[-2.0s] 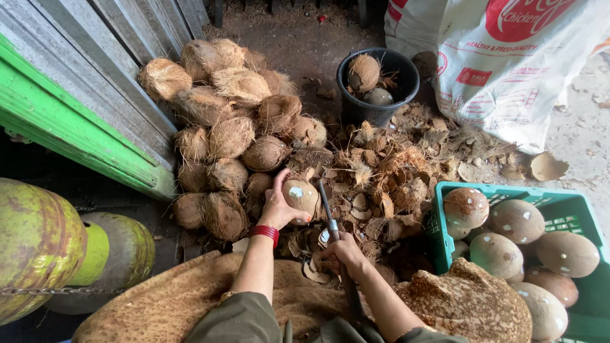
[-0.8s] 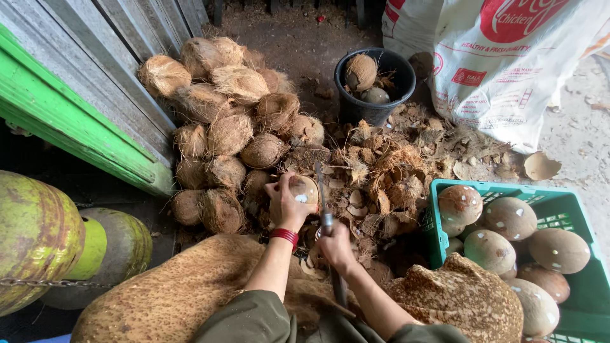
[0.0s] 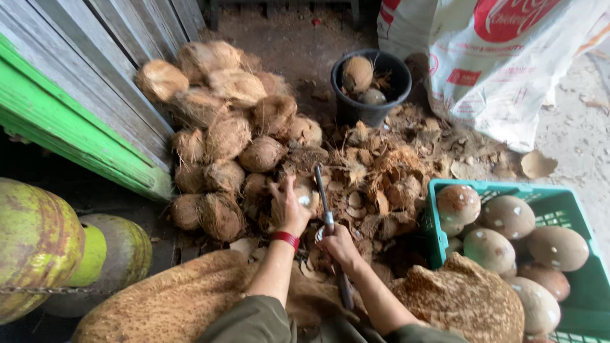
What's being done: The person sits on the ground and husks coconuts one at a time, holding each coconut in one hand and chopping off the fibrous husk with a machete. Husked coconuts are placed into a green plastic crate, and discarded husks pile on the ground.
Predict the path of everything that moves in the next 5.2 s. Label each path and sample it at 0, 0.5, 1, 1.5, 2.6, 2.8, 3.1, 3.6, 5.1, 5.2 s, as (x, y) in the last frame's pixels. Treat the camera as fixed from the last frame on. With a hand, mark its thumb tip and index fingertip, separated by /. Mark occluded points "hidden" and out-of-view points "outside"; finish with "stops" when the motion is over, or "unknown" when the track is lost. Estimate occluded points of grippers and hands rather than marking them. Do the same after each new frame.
machete: (330, 224) (339, 231) (348, 204) (334, 227) (331, 225) (333, 231) (332, 229) (331, 218) (339, 210) (327, 228)
shelled brown coconut with white patches: (302, 195) (296, 199) (306, 203) (289, 200) (298, 201) (290, 203) (294, 199) (302, 200) (296, 198) (297, 199)
left hand: (315, 205)/(293, 178) (310, 216)/(283, 186) (299, 217)/(305, 187) (304, 214)/(278, 184) (313, 220)/(291, 187) (306, 218)/(282, 185) (310, 214)/(280, 181) (310, 216)/(296, 179) (310, 218)/(285, 177) (311, 218)/(288, 177)
right hand: (320, 240)/(323, 238) (324, 252)/(327, 251) (333, 223)/(339, 226) (326, 246)/(330, 243) (324, 245)/(326, 237) (322, 249)/(326, 248) (327, 254)/(333, 249) (329, 231)/(330, 232) (322, 224)/(330, 229) (318, 253)/(319, 247)

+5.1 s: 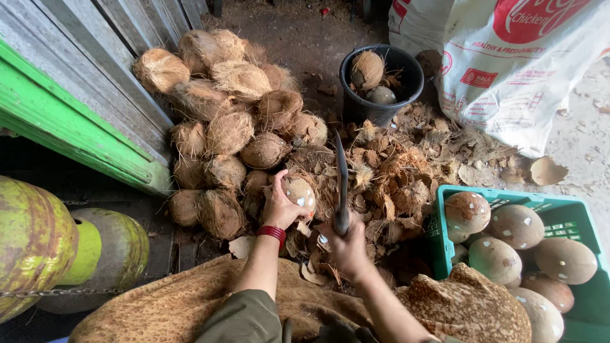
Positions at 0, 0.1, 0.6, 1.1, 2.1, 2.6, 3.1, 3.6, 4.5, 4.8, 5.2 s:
machete: (342, 210) (328, 226) (335, 223) (325, 232) (329, 223) (341, 205) (333, 224) (330, 227) (336, 225) (335, 213) (327, 227)
shelled brown coconut with white patches: (297, 194) (299, 195) (291, 191) (283, 193) (298, 194) (300, 200) (294, 202) (295, 202) (293, 202) (299, 201) (297, 200)
left hand: (311, 215)/(287, 173) (312, 215)/(290, 172) (308, 209)/(278, 168) (299, 197)/(264, 177) (314, 212)/(296, 171) (313, 220)/(296, 180) (303, 222)/(292, 180) (297, 226)/(296, 185) (301, 218)/(287, 178) (310, 222)/(292, 179) (312, 217)/(295, 179)
right hand: (325, 224)/(333, 230) (319, 251)/(319, 245) (328, 245)/(331, 240) (314, 257)/(324, 253) (319, 246)/(323, 245) (324, 228)/(335, 233) (321, 246)/(328, 244) (321, 250)/(322, 249) (325, 248)/(331, 244) (324, 238)/(330, 236) (314, 251)/(319, 250)

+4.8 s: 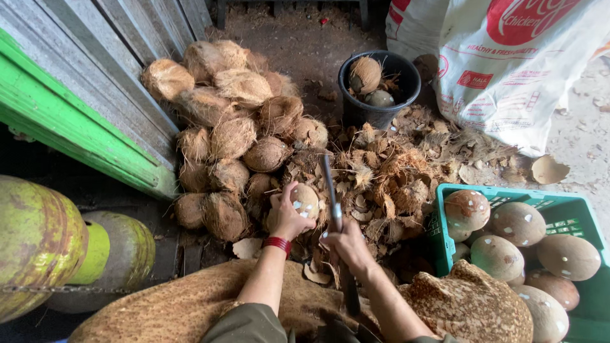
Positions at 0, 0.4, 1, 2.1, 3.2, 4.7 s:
machete: (336, 213) (329, 228) (333, 228) (342, 222) (331, 221) (372, 207)
shelled brown coconut with white patches: (301, 203) (300, 202) (297, 201) (311, 187) (436, 215) (520, 231)
left hand: (312, 224)/(294, 181) (314, 218)/(297, 181) (302, 223)/(292, 180) (287, 175)/(309, 184) (415, 196)/(433, 211) (301, 234)/(296, 228)
right hand: (326, 239)/(332, 237) (317, 253)/(322, 251) (326, 249)/(330, 250) (327, 236)/(333, 236) (316, 223)/(319, 220) (359, 226)/(361, 225)

